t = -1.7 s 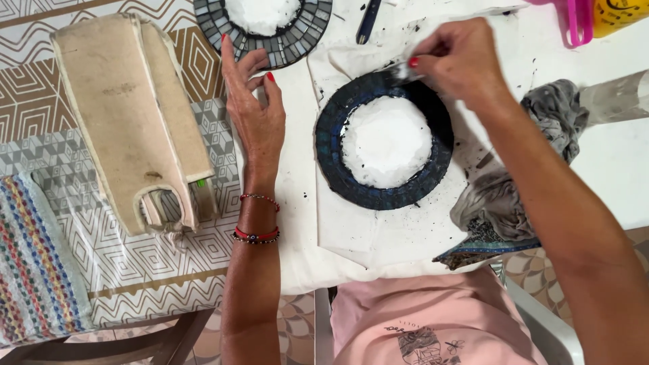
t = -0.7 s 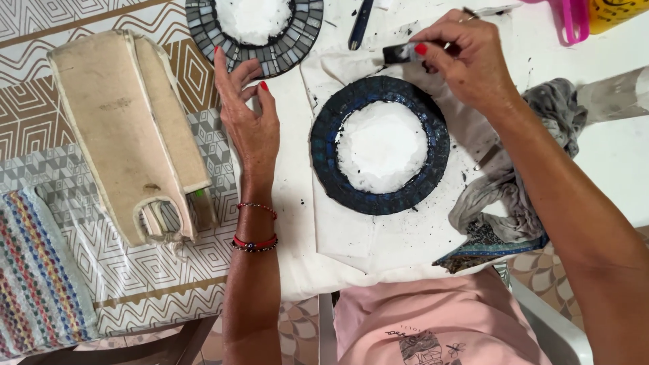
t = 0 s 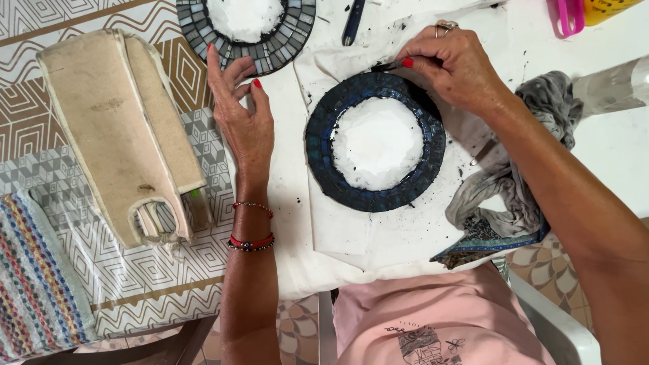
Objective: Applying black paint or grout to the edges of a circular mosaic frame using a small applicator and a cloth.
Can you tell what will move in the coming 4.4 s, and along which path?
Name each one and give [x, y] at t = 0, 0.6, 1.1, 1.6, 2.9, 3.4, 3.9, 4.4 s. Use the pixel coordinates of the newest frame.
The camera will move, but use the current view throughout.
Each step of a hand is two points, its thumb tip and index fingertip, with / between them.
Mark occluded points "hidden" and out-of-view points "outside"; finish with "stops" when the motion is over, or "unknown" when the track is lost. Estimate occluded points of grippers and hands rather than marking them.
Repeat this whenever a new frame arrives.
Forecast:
small black-tipped applicator: [389, 66] [383, 58] [396, 66] [421, 77] [458, 136] [458, 164] [447, 184] [435, 198]
right hand: [407, 62]/[394, 55] [400, 44]/[387, 46] [420, 56]/[397, 62] [444, 72]/[427, 68] [468, 145]/[464, 140] [467, 176]/[462, 161] [452, 199]/[454, 184] [437, 216]/[442, 199]

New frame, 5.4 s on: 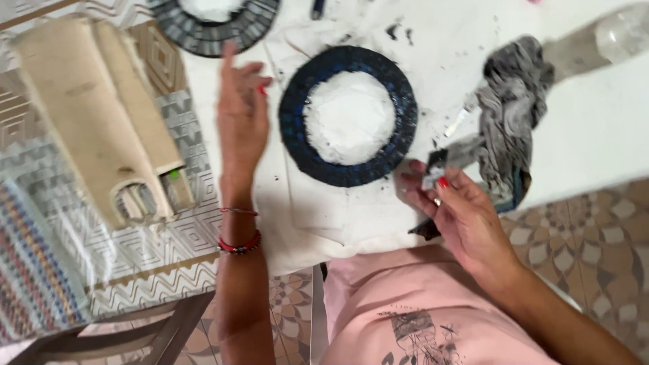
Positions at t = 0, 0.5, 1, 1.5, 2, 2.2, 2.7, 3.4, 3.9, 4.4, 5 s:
small black-tipped applicator: [435, 169] [445, 161] [448, 153] [456, 115] [446, 39] [449, 50] [412, 63] [422, 90] [425, 115] [419, 133] [437, 123]
left hand: [257, 87]/[230, 45] [262, 107]/[227, 72] [242, 98]/[226, 86] [237, 118]/[225, 95] [259, 143]/[193, 122] [234, 118]/[173, 96] [229, 103]/[170, 80] [234, 99]/[180, 72] stops
right hand: [440, 188]/[443, 176] [442, 180]/[449, 182] [449, 170]/[441, 151] [462, 134]/[466, 121] [458, 46]/[456, 37] [477, 57]/[469, 55] [430, 67]/[426, 61] [432, 109]/[424, 96] [433, 131]/[425, 119] [423, 148]/[422, 132] [446, 143]/[441, 129]

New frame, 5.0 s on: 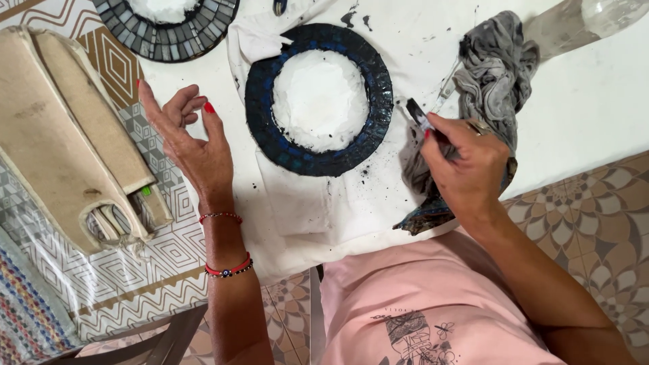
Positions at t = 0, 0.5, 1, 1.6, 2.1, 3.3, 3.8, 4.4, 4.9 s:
small black-tipped applicator: [419, 116] [388, 135] [381, 127] [387, 116] [388, 79] [379, 143] [379, 140] [373, 145] [420, 111]
left hand: [204, 108]/[141, 85] [205, 107]/[141, 86] [207, 108]/[142, 84] [206, 108]/[142, 85] [205, 109]/[140, 86] [205, 110]/[142, 85] [205, 109]/[142, 85] [200, 109]/[141, 86] [212, 122]/[172, 80]
right hand: [430, 136]/[424, 122] [395, 159]/[385, 151] [382, 144]/[378, 143] [394, 131]/[389, 133] [396, 87]/[393, 90] [400, 155]/[392, 155] [384, 158]/[383, 160] [374, 161]/[373, 152] [431, 120]/[434, 118]

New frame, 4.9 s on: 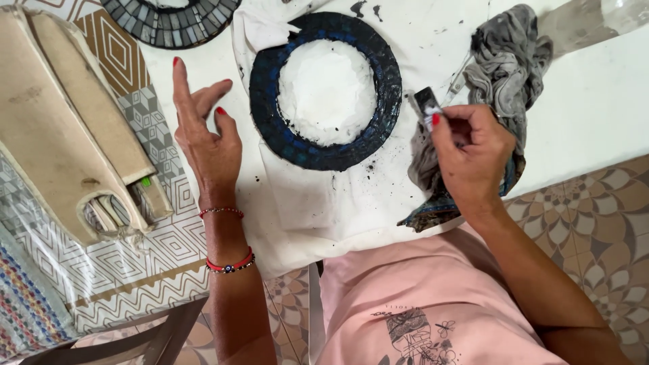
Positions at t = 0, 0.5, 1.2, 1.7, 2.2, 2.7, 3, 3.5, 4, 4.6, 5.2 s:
small black-tipped applicator: [428, 105] [431, 99] [401, 142] [363, 182] [478, 120] [320, 183] [343, 178] [384, 159] [359, 170] [352, 172] [393, 147]
left hand: [214, 111]/[174, 67] [232, 123]/[187, 68] [260, 123]/[200, 68] [261, 124]/[203, 70] [260, 129]/[206, 73] [258, 132]/[203, 75] [259, 131]/[204, 73] stops
right hand: [440, 115]/[443, 113] [446, 106]/[455, 92] [411, 155]/[414, 155] [377, 197]/[383, 200] [485, 123]/[493, 110] [325, 190]/[324, 194] [357, 180]/[352, 187] [399, 160]/[400, 162] [377, 168]/[376, 173] [363, 173]/[364, 178] [406, 149]/[406, 152]

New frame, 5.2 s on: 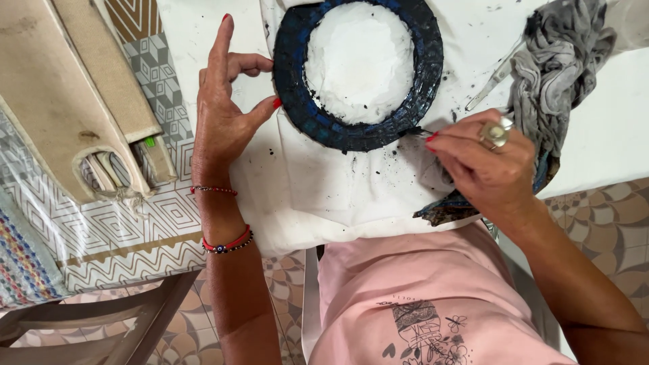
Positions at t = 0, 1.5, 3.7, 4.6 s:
small black-tipped applicator: [422, 134] [501, 92] [623, 138] hidden
stained gray rag: [548, 91] [548, 91] [543, 113] [528, 113]
left hand: [277, 100]/[227, 21] [400, 221]/[400, 231] [454, 146]/[477, 134] [314, 185]/[298, 177]
right hand: [435, 137]/[436, 141] [508, 102]/[527, 88] [605, 124]/[608, 109] [275, 79]/[263, 82]

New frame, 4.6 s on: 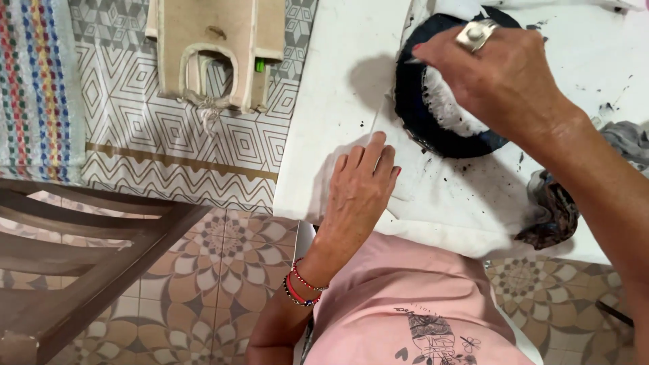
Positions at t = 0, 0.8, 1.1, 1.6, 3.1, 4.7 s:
small black-tipped applicator: hidden [406, 135] [397, 122] [411, 147] [456, 169] [564, 160]
left hand: [394, 166]/[386, 151] [380, 162]/[376, 156] [384, 163]/[379, 149] stops
right hand: [428, 54]/[418, 52] [438, 155]/[411, 147] [409, 156]/[407, 152] [420, 186]/[416, 174] [464, 200]/[464, 191] [571, 168]/[570, 158]

